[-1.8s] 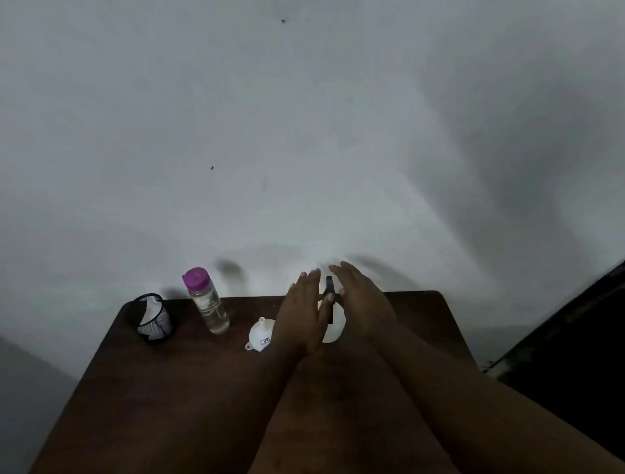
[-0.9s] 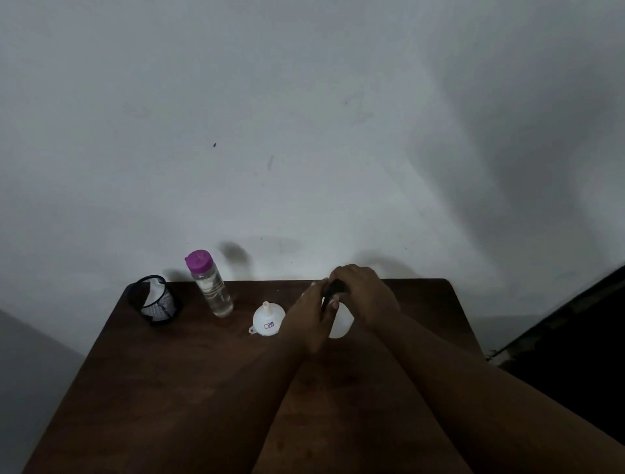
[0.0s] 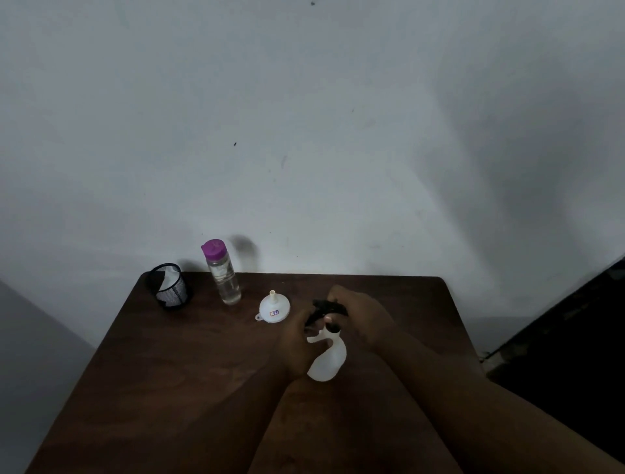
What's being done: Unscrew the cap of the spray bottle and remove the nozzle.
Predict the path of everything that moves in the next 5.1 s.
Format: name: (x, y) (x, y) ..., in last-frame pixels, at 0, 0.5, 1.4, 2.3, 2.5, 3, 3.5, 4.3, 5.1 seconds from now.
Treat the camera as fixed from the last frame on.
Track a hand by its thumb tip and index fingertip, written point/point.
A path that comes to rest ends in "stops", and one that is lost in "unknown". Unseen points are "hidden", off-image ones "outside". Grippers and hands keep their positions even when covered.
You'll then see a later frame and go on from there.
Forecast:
white plastic spray bottle: (328, 360) (317, 401) outside outside outside outside outside outside outside
black spray nozzle with tube: (327, 310) (328, 328) (329, 376) (319, 390) (316, 391) (315, 384) (315, 378) (310, 370) (325, 327)
left hand: (334, 343)/(323, 315) (329, 377)/(314, 361) (337, 423)/(331, 417) (329, 440)/(325, 436) (326, 440)/(325, 438) (325, 434)/(328, 437) (326, 433)/(332, 434) (325, 430)/(332, 434) (326, 438)/(323, 419)
right hand: (328, 317)/(331, 311) (327, 334)/(333, 329) (329, 400)/(335, 394) (318, 414)/(328, 380) (325, 415)/(327, 376) (324, 413)/(324, 374) (325, 405)/(321, 370) (320, 400)/(322, 369) (327, 358)/(334, 326)

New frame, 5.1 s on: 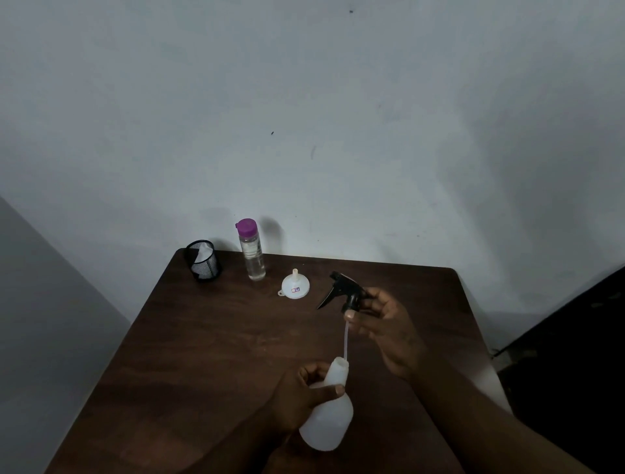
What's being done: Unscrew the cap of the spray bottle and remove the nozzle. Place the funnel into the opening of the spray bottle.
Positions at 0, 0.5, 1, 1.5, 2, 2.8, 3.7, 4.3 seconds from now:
white plastic spray bottle: (328, 417) (328, 415) (324, 406) (319, 407) (317, 404) stops
black spray nozzle with tube: (348, 289) (358, 266) (376, 257) (408, 245) (392, 303) (398, 341) (388, 354) hidden
left hand: (343, 386)/(340, 373) (346, 397)/(340, 380) (336, 398)/(328, 375) (323, 408)/(321, 388) (321, 408)/(318, 383) (303, 409)/(307, 371) (280, 338)/(283, 328) (280, 290)/(279, 277)
right hand: (347, 318)/(354, 293) (358, 296)/(365, 274) (374, 282)/(382, 265) (406, 272)/(413, 258) (394, 330)/(400, 311) (393, 358)/(405, 351) (395, 346)/(401, 351) (300, 286)/(303, 274)

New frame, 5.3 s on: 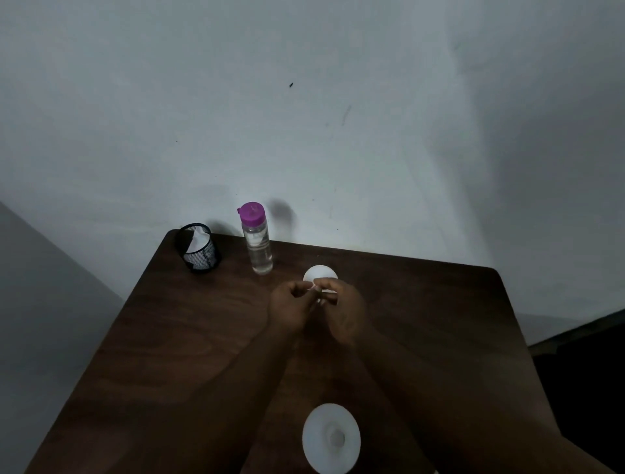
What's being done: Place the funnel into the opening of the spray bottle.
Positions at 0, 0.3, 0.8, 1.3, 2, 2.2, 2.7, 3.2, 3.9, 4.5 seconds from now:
white plastic funnel: (320, 278) (330, 282) (340, 310) (338, 343) (342, 405) (341, 413) (338, 416) (338, 415) (334, 407) (334, 407)
left hand: (318, 290)/(313, 289) (320, 305)/(314, 300) (325, 343)/(323, 332) (301, 355)/(324, 371) (311, 416)/(315, 422) (311, 422)/(316, 439) (309, 426)/(312, 438) (306, 427)/(314, 429) (294, 404)/(303, 401) (272, 312)/(276, 316)
right hand: (324, 303)/(316, 285) (329, 312)/(322, 296) (364, 305)/(356, 313) (358, 349)/(354, 325) (361, 418)/(354, 383) (360, 427)/(355, 388) (355, 430)/(352, 389) (357, 424)/(353, 380) (359, 390)/(352, 363) (322, 293)/(319, 279)

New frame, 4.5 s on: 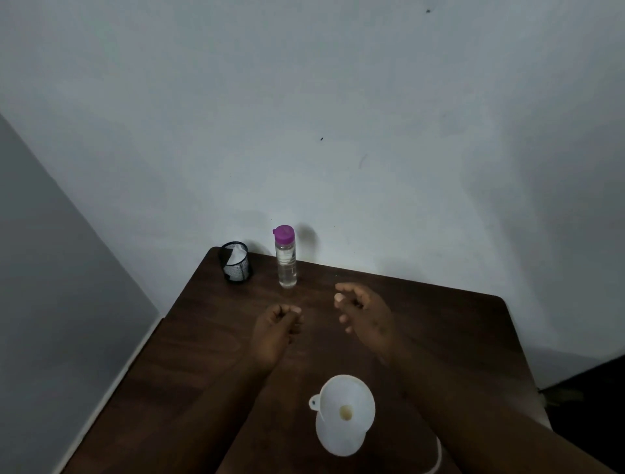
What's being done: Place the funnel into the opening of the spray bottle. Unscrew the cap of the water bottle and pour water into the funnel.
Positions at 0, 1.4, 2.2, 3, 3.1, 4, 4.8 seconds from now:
clear water bottle: (286, 264) (296, 279) (354, 318) (378, 325) (379, 327) stops
purple bottle cap: (284, 234) (295, 246) (366, 273) (403, 274) (405, 278) (416, 279) (414, 275)
left hand: (298, 310)/(300, 314) (297, 262)/(296, 252) (371, 308)/(358, 281) (404, 311)/(391, 286) (403, 313)/(392, 284) (407, 310)/(393, 283) (414, 313)/(397, 283)
right hand: (338, 296)/(336, 286) (285, 260)/(297, 244) (353, 290)/(367, 271) (398, 286)/(384, 258) (414, 284)/(386, 263) (420, 293)/(385, 281) (393, 295)/(386, 246)

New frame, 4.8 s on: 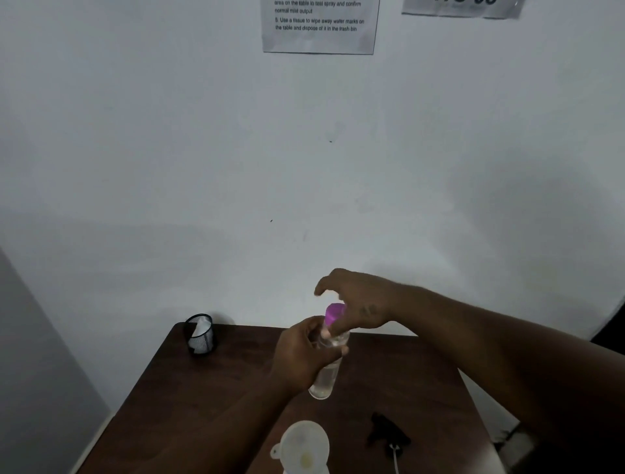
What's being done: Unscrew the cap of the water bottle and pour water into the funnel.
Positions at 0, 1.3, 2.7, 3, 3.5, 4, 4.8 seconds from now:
clear water bottle: (327, 366) (319, 352) (311, 363) (315, 363) (335, 356) (368, 393) (366, 473)
purple bottle cap: (334, 314) (337, 296) (352, 461) (352, 470) stops
left hand: (347, 348)/(334, 327) (335, 343)/(325, 321) (320, 364)/(309, 338) (325, 363)/(313, 335) (346, 355)/(336, 327) (375, 389)/(364, 362) (371, 468)/(369, 467)
right hand: (324, 333)/(319, 298) (343, 312)/(323, 290) (348, 472)/(357, 436) outside/(357, 446) (350, 397)/(363, 352) (368, 416)/(374, 367) outside/(353, 447)

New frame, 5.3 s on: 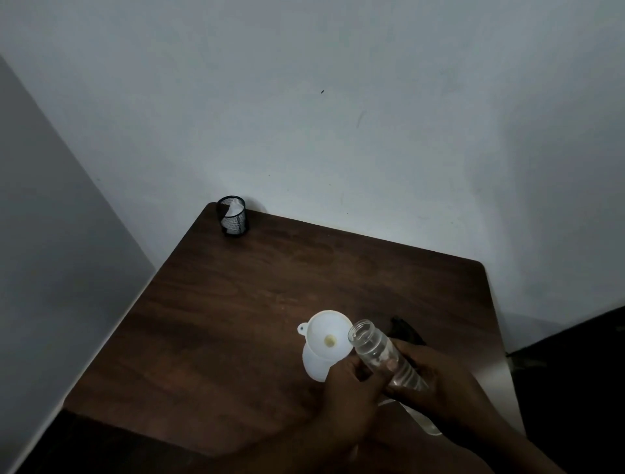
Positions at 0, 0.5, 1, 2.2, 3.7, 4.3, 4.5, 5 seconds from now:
clear water bottle: (392, 370) (389, 367) (386, 363) (386, 351) (388, 347) stops
left hand: (393, 363)/(397, 362) (369, 379)/(372, 397) (296, 319)/(299, 319) (309, 322)/(306, 321) stops
right hand: (387, 383)/(382, 346) (383, 385)/(380, 341) (381, 384)/(378, 335) (392, 384)/(385, 331) (394, 377)/(384, 329) (395, 374)/(388, 323) stops

